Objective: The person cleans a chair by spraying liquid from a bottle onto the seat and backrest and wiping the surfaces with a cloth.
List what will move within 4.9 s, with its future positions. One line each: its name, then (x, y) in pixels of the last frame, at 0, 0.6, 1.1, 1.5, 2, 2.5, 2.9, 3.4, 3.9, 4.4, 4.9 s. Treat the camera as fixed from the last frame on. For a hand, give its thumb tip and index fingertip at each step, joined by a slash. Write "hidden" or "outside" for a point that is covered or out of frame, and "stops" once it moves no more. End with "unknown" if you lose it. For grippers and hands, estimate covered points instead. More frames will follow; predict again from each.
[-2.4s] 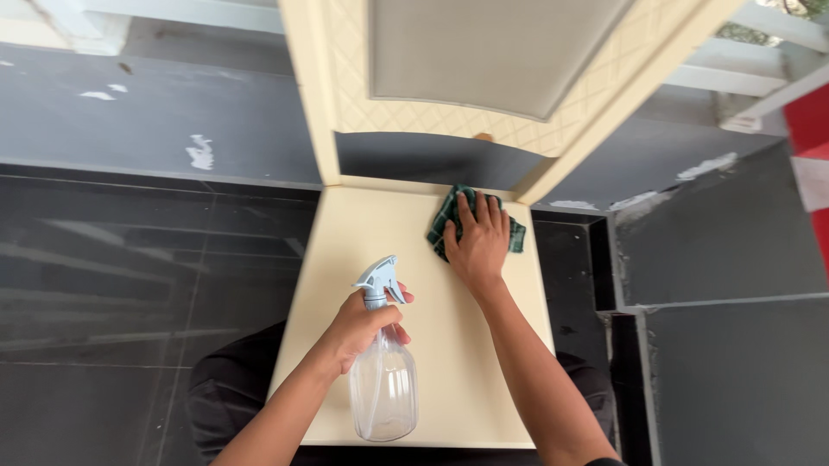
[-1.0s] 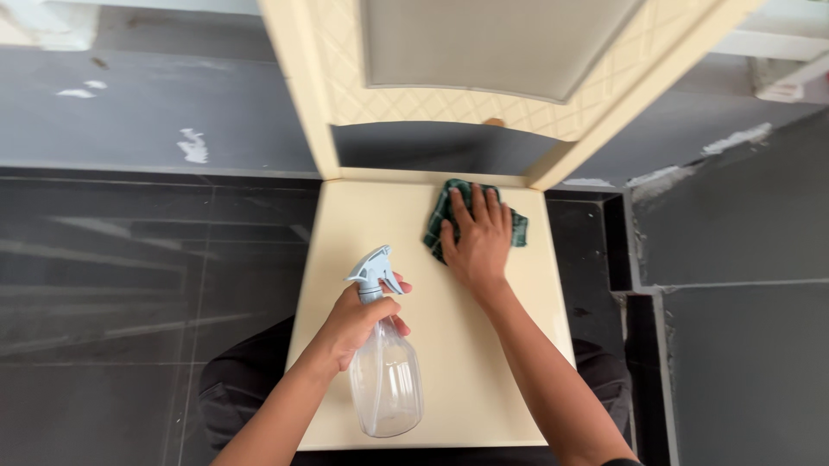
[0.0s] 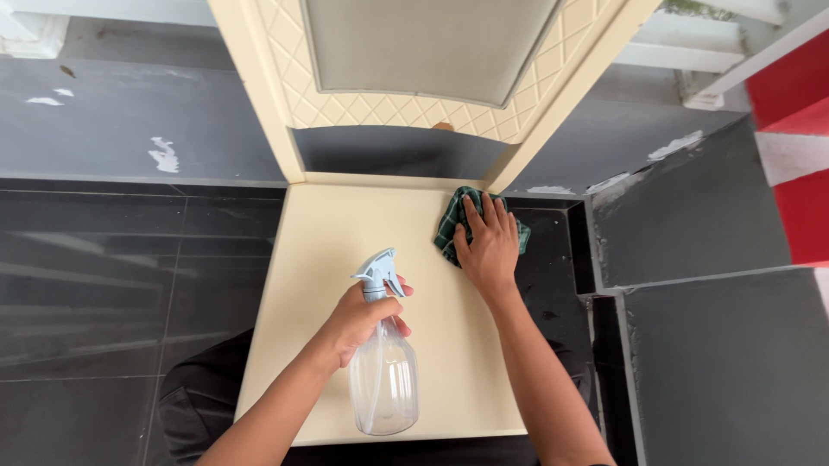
clear spray bottle with light blue trigger: (383, 352) (357, 364) (379, 362) (363, 357) (332, 368) (303, 374) (302, 394) (306, 427) (299, 448) (303, 446) outside
green plaid cloth: (479, 228) (392, 212) (474, 211) (481, 242) (399, 223) (347, 240) (334, 235) (333, 294) (358, 319) (397, 350) (383, 368)
left hand: (396, 308)/(404, 286) (363, 314)/(372, 291) (390, 315)/(397, 295) (370, 309)/(378, 288) (336, 320)/(349, 297) (306, 327)/(320, 299) (303, 347)/(320, 314) (306, 376)/(319, 343) (301, 398)/(313, 365) (308, 399)/(318, 367) (297, 419)/(311, 389)
right hand: (462, 226)/(470, 196) (373, 206)/(375, 184) (458, 203)/(467, 183) (458, 240)/(474, 209) (369, 228)/(385, 189) (331, 255)/(319, 217) (324, 247)/(310, 219) (327, 318)/(302, 292) (346, 337)/(326, 305) (382, 365)/(364, 335) (366, 383)/(349, 351)

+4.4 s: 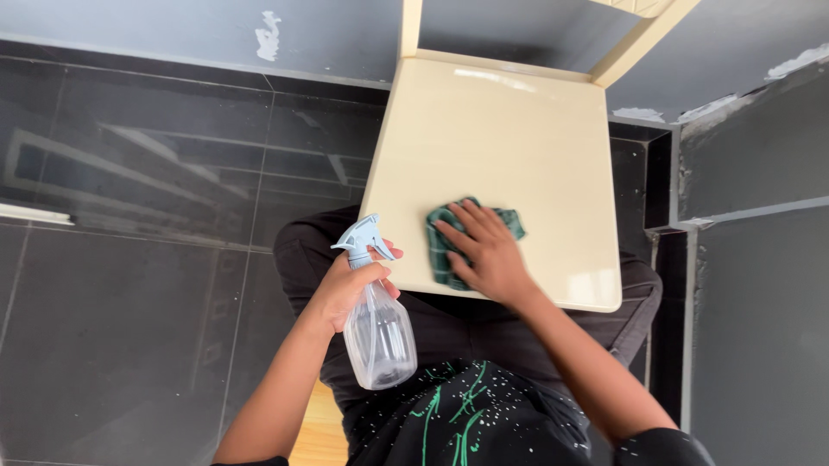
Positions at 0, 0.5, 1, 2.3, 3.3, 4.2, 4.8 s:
clear spray bottle with light blue trigger: (374, 312) (360, 330) (376, 334) (429, 333) (495, 317) (527, 227) (521, 209)
green plaid cloth: (470, 241) (456, 254) (460, 257) (529, 254) (588, 270) (596, 216) (590, 173)
left hand: (384, 269)/(392, 247) (372, 287)/(384, 265) (387, 292)/(397, 268) (452, 298)/(463, 278) (529, 286)/(534, 272) (552, 196)/(554, 186) (545, 175)/(548, 166)
right hand: (453, 254)/(441, 222) (437, 267)/(426, 233) (439, 267)/(437, 230) (510, 252)/(517, 221) (572, 266)/(593, 237) (578, 219)/(594, 185) (577, 176)/(594, 142)

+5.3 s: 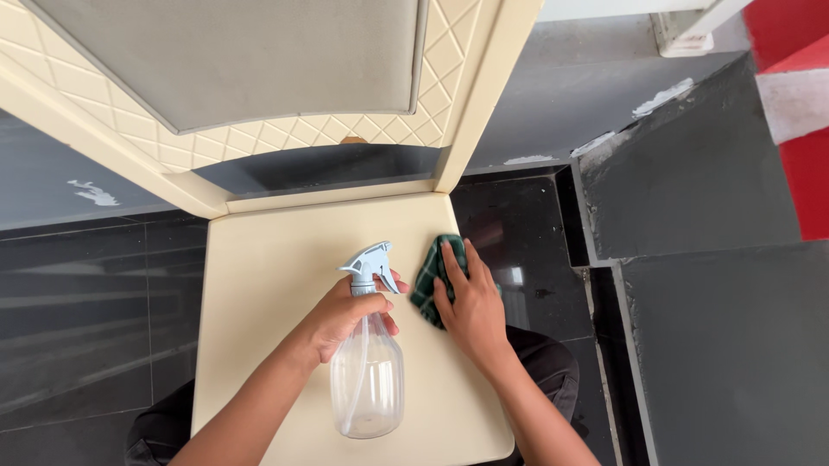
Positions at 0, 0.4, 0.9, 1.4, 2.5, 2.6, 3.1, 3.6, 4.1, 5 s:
clear spray bottle with light blue trigger: (367, 351) (333, 376) (297, 427) outside outside outside outside outside outside outside
green plaid cloth: (448, 280) (404, 242) (427, 253) (397, 314) (464, 385) (466, 385) (392, 382) (320, 376) (467, 388) (312, 361)
left hand: (384, 306)/(397, 284) (343, 325)/(356, 300) (301, 379)/(316, 347) (294, 433)/(312, 395) (317, 447)/(330, 412) (334, 443)/(348, 410) (283, 463)/(297, 422) outside/(260, 425) (355, 442)/(366, 410) outside/(265, 421)
right hand: (438, 282)/(448, 244) (382, 244)/(391, 210) (405, 257)/(406, 222) (371, 324)/(378, 284) (440, 388)/(451, 352) (443, 387)/(455, 351) (367, 391)/(371, 353) (302, 393)/(293, 352) (449, 392)/(457, 354) (296, 382)/(280, 344)

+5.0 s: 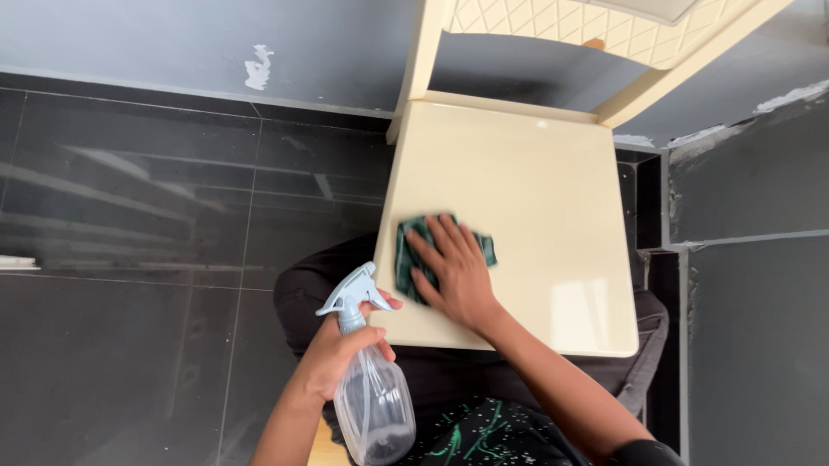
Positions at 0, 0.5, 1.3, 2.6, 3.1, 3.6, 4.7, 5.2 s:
clear spray bottle with light blue trigger: (368, 374) (358, 376) (360, 378) (360, 374) (415, 373) (461, 375) (386, 369) (356, 367)
green plaid cloth: (438, 256) (438, 240) (442, 227) (449, 290) (563, 316) (562, 343) (504, 291) (443, 300)
left hand: (378, 332)/(388, 300) (370, 334)/(381, 297) (368, 335)/(380, 301) (375, 332)/(385, 304) (441, 337)/(450, 316) (486, 337)/(491, 316) (402, 330)/(413, 302) (370, 328)/(382, 290)
right hand: (417, 274)/(412, 233) (421, 256)/(409, 218) (427, 238)/(415, 201) (434, 303)/(429, 268) (538, 315)/(552, 286) (538, 347)/(549, 318) (479, 297)/(487, 262) (428, 313)/(422, 277)

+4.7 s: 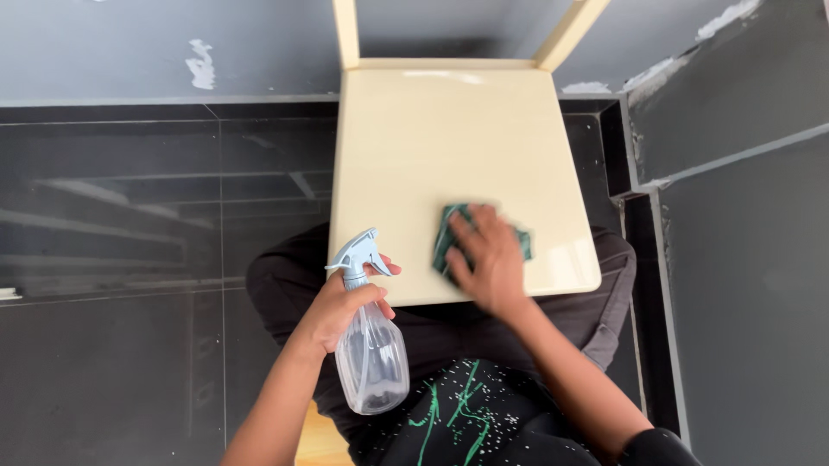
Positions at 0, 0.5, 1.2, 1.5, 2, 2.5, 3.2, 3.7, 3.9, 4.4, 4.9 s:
clear spray bottle with light blue trigger: (368, 331) (338, 333) (347, 337) (389, 329) (444, 310) (449, 273) (426, 238) (410, 253) (401, 258) (388, 266) (377, 270)
green plaid cloth: (477, 245) (418, 260) (500, 248) (508, 279) (536, 262) (546, 246) (534, 214) (498, 170) (512, 223) (474, 190) (451, 153)
left hand: (379, 292)/(388, 265) (346, 293)/(356, 257) (361, 297)/(373, 271) (410, 289)/(418, 266) (468, 270)/(475, 253) (472, 235)/(477, 220) (443, 200)/(446, 186) (421, 213)/(426, 196) (412, 218)/(419, 201) (393, 223)/(401, 203) (382, 226)/(390, 205)
right hand: (454, 254)/(456, 218) (405, 276)/(395, 240) (480, 251)/(476, 217) (494, 286)/(491, 252) (518, 261)/(527, 229) (528, 245)/(536, 212) (519, 218)/(522, 184) (481, 174)/(480, 141) (493, 228)/(491, 195) (457, 199)/(450, 167) (435, 159)/(430, 126)

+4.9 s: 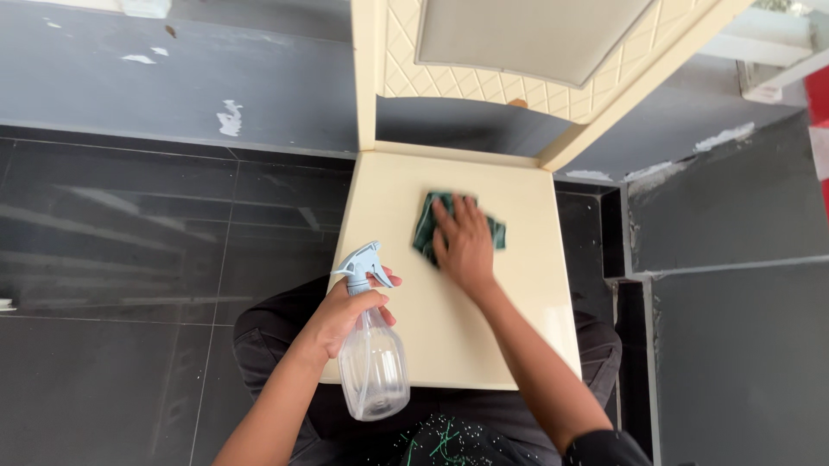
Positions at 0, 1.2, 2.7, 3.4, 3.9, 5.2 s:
clear spray bottle with light blue trigger: (370, 340) (350, 326) (316, 386) (299, 416) (298, 414) (382, 414)
green plaid cloth: (455, 229) (432, 211) (397, 206) (379, 286) (376, 327) (534, 369)
left hand: (381, 298)/(390, 276) (358, 284)/(369, 263) (326, 343)/(341, 317) (311, 373)/(326, 341) (306, 375)/(319, 341) (404, 373)/(413, 349)
right hand: (439, 232)/(437, 202) (417, 215)/(411, 186) (386, 215)/(371, 188) (375, 301)/(349, 274) (372, 341)/(346, 314) (520, 368)/(517, 338)

